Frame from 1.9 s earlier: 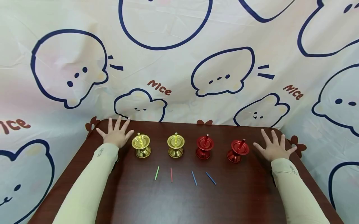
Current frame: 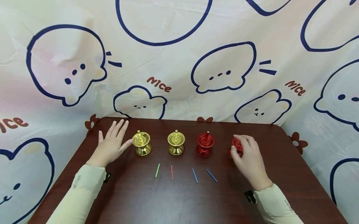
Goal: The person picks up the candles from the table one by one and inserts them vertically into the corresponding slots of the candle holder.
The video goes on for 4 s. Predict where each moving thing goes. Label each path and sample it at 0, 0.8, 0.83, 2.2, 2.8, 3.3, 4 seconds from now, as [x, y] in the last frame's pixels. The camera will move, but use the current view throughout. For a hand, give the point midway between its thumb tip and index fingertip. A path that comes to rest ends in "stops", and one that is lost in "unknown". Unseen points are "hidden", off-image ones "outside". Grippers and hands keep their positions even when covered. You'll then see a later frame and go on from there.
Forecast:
left hand: [127, 131] [134, 140] [134, 140] [135, 143] unknown
right hand: [230, 142] [196, 154] [194, 155] [155, 166] stops

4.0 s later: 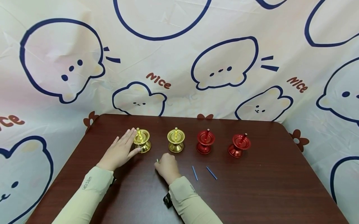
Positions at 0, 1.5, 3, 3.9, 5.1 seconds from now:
thin green candle: [157, 163] [156, 155] [152, 137] [146, 127] [138, 124]
right hand: [156, 166] [152, 151] [148, 135] [142, 125] [134, 121]

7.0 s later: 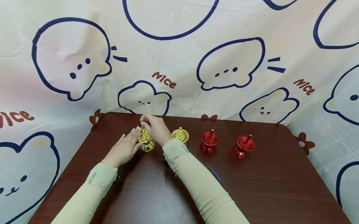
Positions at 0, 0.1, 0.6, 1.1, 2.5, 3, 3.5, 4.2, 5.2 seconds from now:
right hand: [138, 122] [138, 122] [138, 122] [139, 122] [159, 139] [167, 148] [172, 156] [172, 166] [174, 167]

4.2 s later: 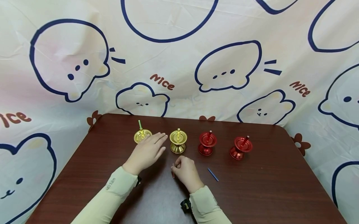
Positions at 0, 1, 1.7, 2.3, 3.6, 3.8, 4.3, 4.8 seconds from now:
thin red candle: [173, 171] [174, 167] [174, 167] [175, 165] [181, 159] [182, 157] [183, 151] [185, 144]
right hand: [170, 167] [172, 168] [171, 169] [172, 165] [177, 155] [178, 153] [180, 146] [182, 140]

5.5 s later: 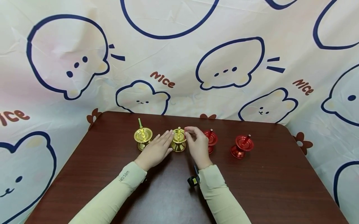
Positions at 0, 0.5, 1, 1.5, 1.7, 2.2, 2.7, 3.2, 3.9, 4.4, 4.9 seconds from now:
thin red candle: [185, 134] [184, 129] [183, 124] [181, 123] stops
right hand: [181, 130] [180, 125] [180, 121] [179, 119] [178, 119] [176, 120] [176, 119] [176, 120] [175, 121] stops

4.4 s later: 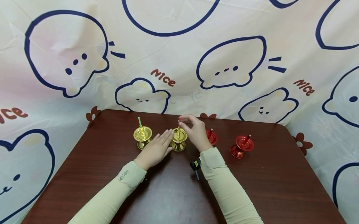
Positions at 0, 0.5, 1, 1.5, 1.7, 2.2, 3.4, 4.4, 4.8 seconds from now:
thin blue candle: [197, 175] [197, 175] [197, 175] [197, 175] [197, 175] [197, 175] [197, 175] [196, 169] [196, 168]
right hand: [175, 121] [175, 123] [175, 123] [177, 121] [179, 122] [186, 134] [192, 162] [192, 172] [192, 171]

